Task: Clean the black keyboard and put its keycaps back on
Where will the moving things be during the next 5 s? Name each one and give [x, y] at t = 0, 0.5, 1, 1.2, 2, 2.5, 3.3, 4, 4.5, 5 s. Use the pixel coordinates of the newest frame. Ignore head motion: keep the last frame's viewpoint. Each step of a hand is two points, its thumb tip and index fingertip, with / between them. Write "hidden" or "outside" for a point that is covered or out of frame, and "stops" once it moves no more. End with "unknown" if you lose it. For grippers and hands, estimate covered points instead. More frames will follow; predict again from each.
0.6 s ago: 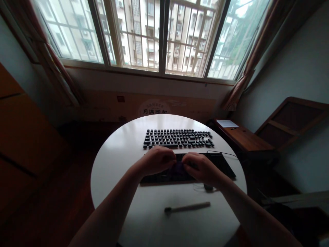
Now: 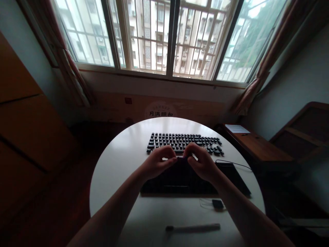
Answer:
purple cleaning cloth: [180, 167] [186, 167] [182, 161] [181, 160] [181, 166] [151, 159] [151, 164] [152, 165] [156, 157] [150, 158]
left hand: [179, 160]/[175, 160] [186, 171]/[186, 162] [175, 153]/[176, 154] [173, 151]/[173, 153] [128, 135]/[133, 139] [146, 164]/[141, 167] [147, 171]/[141, 174] stops
right hand: [190, 160]/[187, 158] [189, 160]/[182, 161] [191, 153]/[185, 151] [185, 160]/[185, 156] [178, 155]/[185, 164] [153, 156]/[156, 158] [155, 169]/[150, 162] [157, 167]/[150, 162] [159, 154]/[162, 160] [153, 161]/[154, 163]

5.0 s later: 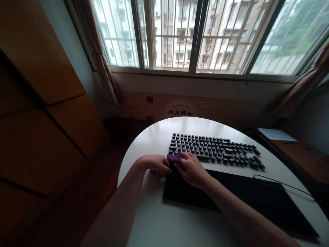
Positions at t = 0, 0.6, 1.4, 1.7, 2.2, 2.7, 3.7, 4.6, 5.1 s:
purple cleaning cloth: [175, 161] [173, 164] [172, 162] [172, 163] [177, 163] [176, 165] [175, 165] [195, 173] [196, 167]
left hand: [170, 175]/[164, 175] [168, 174]/[164, 175] [169, 174]/[164, 175] [168, 174]/[164, 175] [171, 174]/[163, 175] [170, 174]/[164, 175] [170, 174]/[164, 175] [174, 169]/[163, 172] [174, 151]/[164, 162]
right hand: [176, 163]/[177, 165] [173, 171]/[172, 167] [173, 170]/[171, 162] [173, 171]/[170, 164] [178, 166]/[181, 170] [177, 169]/[179, 171] [176, 170]/[174, 168] [187, 169]/[192, 175] unknown

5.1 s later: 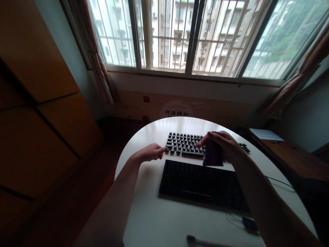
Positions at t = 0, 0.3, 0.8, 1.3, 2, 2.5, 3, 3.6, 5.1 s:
purple cleaning cloth: [191, 163] [191, 159] [176, 163] [195, 164] [177, 157] [174, 157] [181, 153] [173, 163] [179, 159]
left hand: [170, 149]/[160, 159] [171, 152]/[160, 162] [171, 166]/[162, 166] [171, 166]/[162, 165] [170, 165]/[163, 166] [170, 166]/[163, 166] [170, 162]/[161, 164] [172, 162]/[162, 166] [172, 161]/[164, 166]

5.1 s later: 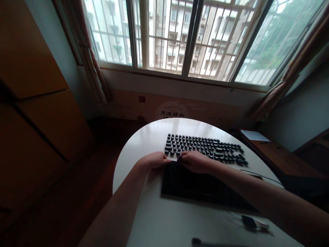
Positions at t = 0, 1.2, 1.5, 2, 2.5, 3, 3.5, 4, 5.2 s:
purple cleaning cloth: [180, 161] [185, 162] [191, 162] [189, 168] [198, 160] [197, 165] [229, 159] [205, 166] [203, 165]
left hand: [173, 163]/[165, 169] [174, 165]/[168, 164] [174, 165]/[167, 164] [174, 165]/[168, 164] [175, 161]/[167, 162] [190, 165]/[192, 162] [190, 166]/[189, 166] [189, 163]/[188, 165] [189, 162]/[188, 165]
right hand: [182, 164]/[183, 167] [190, 164]/[190, 166] [194, 165]/[196, 167] [192, 170]/[195, 172] [198, 163]/[199, 167] [198, 169]/[197, 171] [232, 147]/[236, 158] [206, 168]/[207, 171] [208, 170]/[207, 175]

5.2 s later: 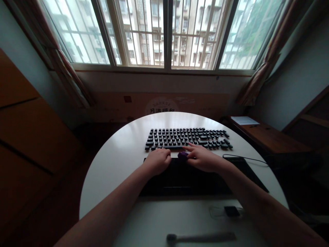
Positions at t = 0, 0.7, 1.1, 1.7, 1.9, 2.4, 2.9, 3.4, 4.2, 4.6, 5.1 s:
purple cleaning cloth: [183, 157] [174, 158] [206, 149] [207, 148] [200, 160] [193, 159] [195, 160] [193, 158] [174, 159] [196, 157] [176, 157]
right hand: [188, 161]/[188, 167] [177, 166]/[174, 168] [209, 142]/[206, 148] [201, 151]/[205, 156] [194, 156]/[195, 160] [195, 160]/[191, 154] [194, 158]/[192, 160] [191, 157]/[188, 159] [173, 157]/[171, 158] [194, 157]/[192, 158] [174, 157]/[173, 157]

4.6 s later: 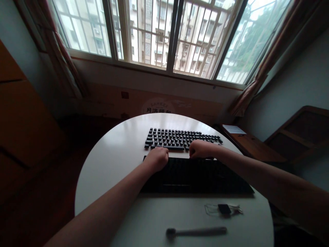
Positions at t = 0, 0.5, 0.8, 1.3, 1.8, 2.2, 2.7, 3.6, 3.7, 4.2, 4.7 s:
purple cleaning cloth: [194, 158] [176, 156] [173, 160] [181, 160] [179, 161] [187, 153] [183, 161] [188, 159] [188, 159] [190, 162] [193, 161]
right hand: [192, 158]/[190, 159] [174, 157]/[173, 156] [177, 160]/[173, 163] [181, 159]/[177, 159] [180, 160]/[184, 163] [183, 154]/[181, 155] [184, 159]/[186, 163] [190, 160]/[191, 160] [189, 158]/[192, 161] [191, 162]/[195, 165] [195, 161]/[194, 163]

